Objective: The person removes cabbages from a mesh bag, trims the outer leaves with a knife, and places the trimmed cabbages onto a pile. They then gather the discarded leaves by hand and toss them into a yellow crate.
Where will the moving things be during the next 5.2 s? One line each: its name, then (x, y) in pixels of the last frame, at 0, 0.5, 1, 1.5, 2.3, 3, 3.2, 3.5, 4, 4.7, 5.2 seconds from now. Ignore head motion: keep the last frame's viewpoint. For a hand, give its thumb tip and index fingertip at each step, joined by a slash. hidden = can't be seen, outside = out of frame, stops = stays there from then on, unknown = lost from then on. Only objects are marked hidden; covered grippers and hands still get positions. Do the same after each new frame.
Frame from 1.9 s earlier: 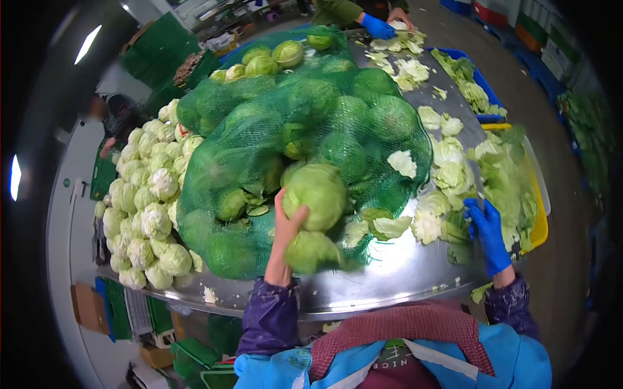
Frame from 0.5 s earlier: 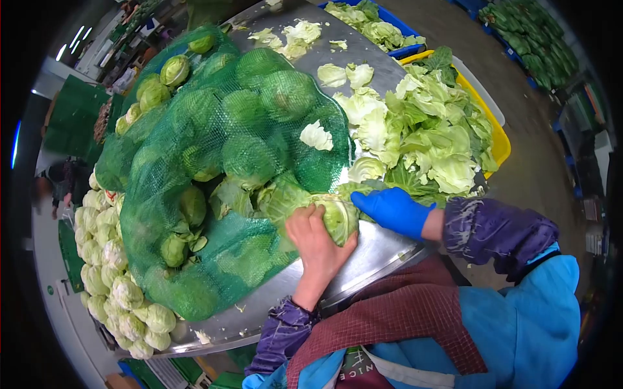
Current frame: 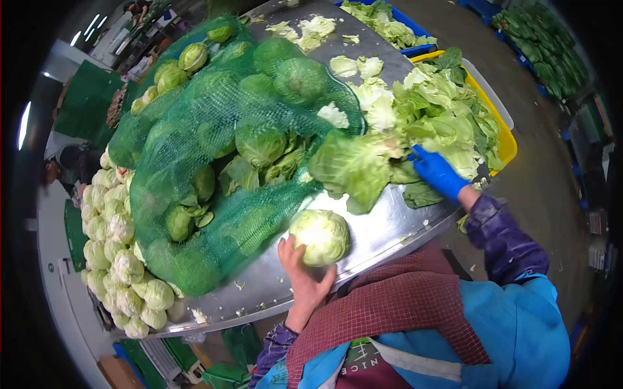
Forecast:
large green cabbage: (319, 237) (329, 211) (343, 221) (327, 225) (348, 225) (332, 219) (329, 219) (340, 220) (340, 221) (340, 214) (331, 226)
curved knife: (406, 157) (372, 159) (354, 163) (387, 158) (352, 163) (337, 192) (330, 192) (334, 188) (348, 168) (308, 189) (336, 158)
outer cabbage leaves with brownish stem: (358, 167) (402, 121) stops
left hand: (334, 263)/(305, 243) (345, 223)/(301, 205) (355, 243)/(323, 211) (336, 236)/(296, 214) (358, 242)/(316, 208) (328, 232)/(297, 207) (344, 233)/(298, 210) (350, 238)/(308, 207) (348, 239)/(310, 202) (356, 235)/(309, 203) (346, 249)/(305, 218)
right hand: (412, 163)/(406, 151) (392, 185)/(382, 157) (363, 184)/(359, 163) (391, 177)/(388, 162) (355, 180)/(353, 164) (350, 216)/(339, 187) (348, 218)/(333, 193) (356, 194)/(338, 182) (362, 186)/(347, 172) (343, 201)/(315, 190) (347, 195)/(348, 164)

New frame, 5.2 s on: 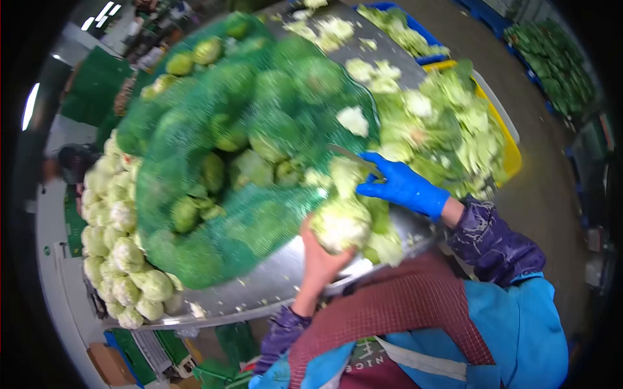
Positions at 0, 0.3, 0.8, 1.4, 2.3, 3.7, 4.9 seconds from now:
large green cabbage: (342, 225) (338, 237) (335, 227) (336, 220) (357, 206) (366, 204) (330, 229)
curved knife: (352, 158) (354, 194) (355, 162) (334, 192) (353, 194) (350, 159) (370, 150)
left hand: (355, 248)/(317, 216) (348, 261)/(312, 231) (348, 248)/(312, 210) (347, 244)/(307, 209) (376, 222)/(327, 192) (382, 223)/(332, 191) (335, 232)/(300, 215)
right hand: (362, 194)/(363, 165) (363, 223)/(361, 208) (363, 203)/(357, 158) (341, 221)/(338, 190) (386, 214)/(362, 192) (372, 180)/(351, 162) (375, 188)/(381, 169)

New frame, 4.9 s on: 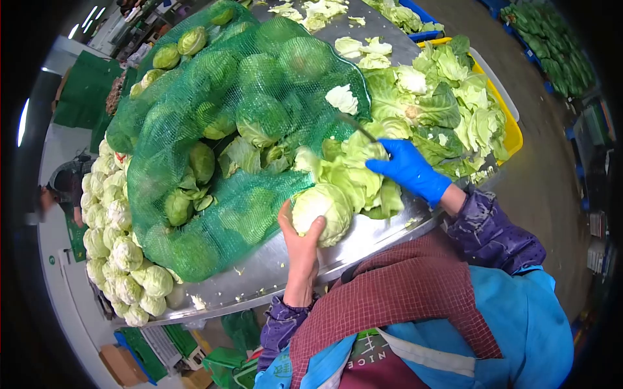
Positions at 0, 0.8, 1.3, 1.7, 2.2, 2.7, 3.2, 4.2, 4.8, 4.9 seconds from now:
large green cabbage: (321, 214) (313, 210) (306, 206) (306, 209) (308, 213) (328, 223) (306, 214) (218, 206) (99, 239) (98, 198)
curved knife: (360, 129) (323, 144) (325, 137) (333, 133) (362, 152) (341, 174) (336, 164) (312, 165) (325, 169) (323, 183)
left hand: (326, 217)/(290, 201) (343, 246)/(269, 195) (316, 226)/(277, 196) (317, 232)/(273, 199) (324, 233)/(271, 201) (330, 248)/(295, 207) (271, 243)/(279, 202) (177, 233)/(200, 193) (95, 246)/(104, 235) (112, 210)/(118, 195)
right hand: (367, 169)/(373, 148) (330, 185)/(327, 170) (333, 187)/(329, 131) (343, 171)/(342, 145) (362, 163)/(361, 154) (353, 181)/(347, 160) (338, 227)/(322, 193) (322, 203)/(319, 195) (340, 198)/(337, 191) (336, 207)/(332, 197)

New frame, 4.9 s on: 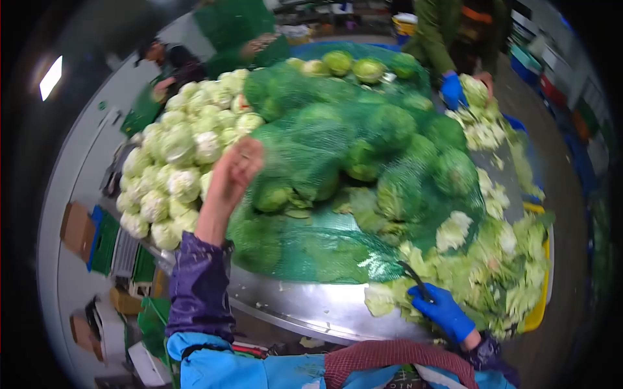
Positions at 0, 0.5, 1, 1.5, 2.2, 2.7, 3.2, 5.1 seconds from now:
green cabbage: (401, 194) (400, 194) (359, 192) (420, 296) (420, 271) (386, 290) (426, 288) hidden
curved knife: (417, 279) (478, 272) (483, 256) (434, 289) (432, 272) (481, 277) (461, 280) (470, 288)
dark outer cabbage leaves with stem: hidden hidden hidden hidden (431, 303) (467, 281) (530, 258) hidden
bunch of loose cabbage leaves: (428, 290) (453, 280) (457, 273) (469, 275) (469, 275) (495, 261) (522, 271) (522, 271)
left hand: (235, 153)/(244, 143) (406, 189)/(379, 177) (352, 189)/(341, 178) (410, 316)/(409, 270) (423, 282)/(414, 247) (376, 297)/(363, 264) (418, 309)/(408, 262) (442, 298)/(454, 260)
right hand: (414, 302)/(414, 292) (474, 283)/(474, 274) (469, 281)/(465, 272) (425, 300)/(434, 279) (432, 292)/(435, 282) (474, 288)/(475, 283) (462, 295)/(466, 272) (455, 302)/(465, 284)

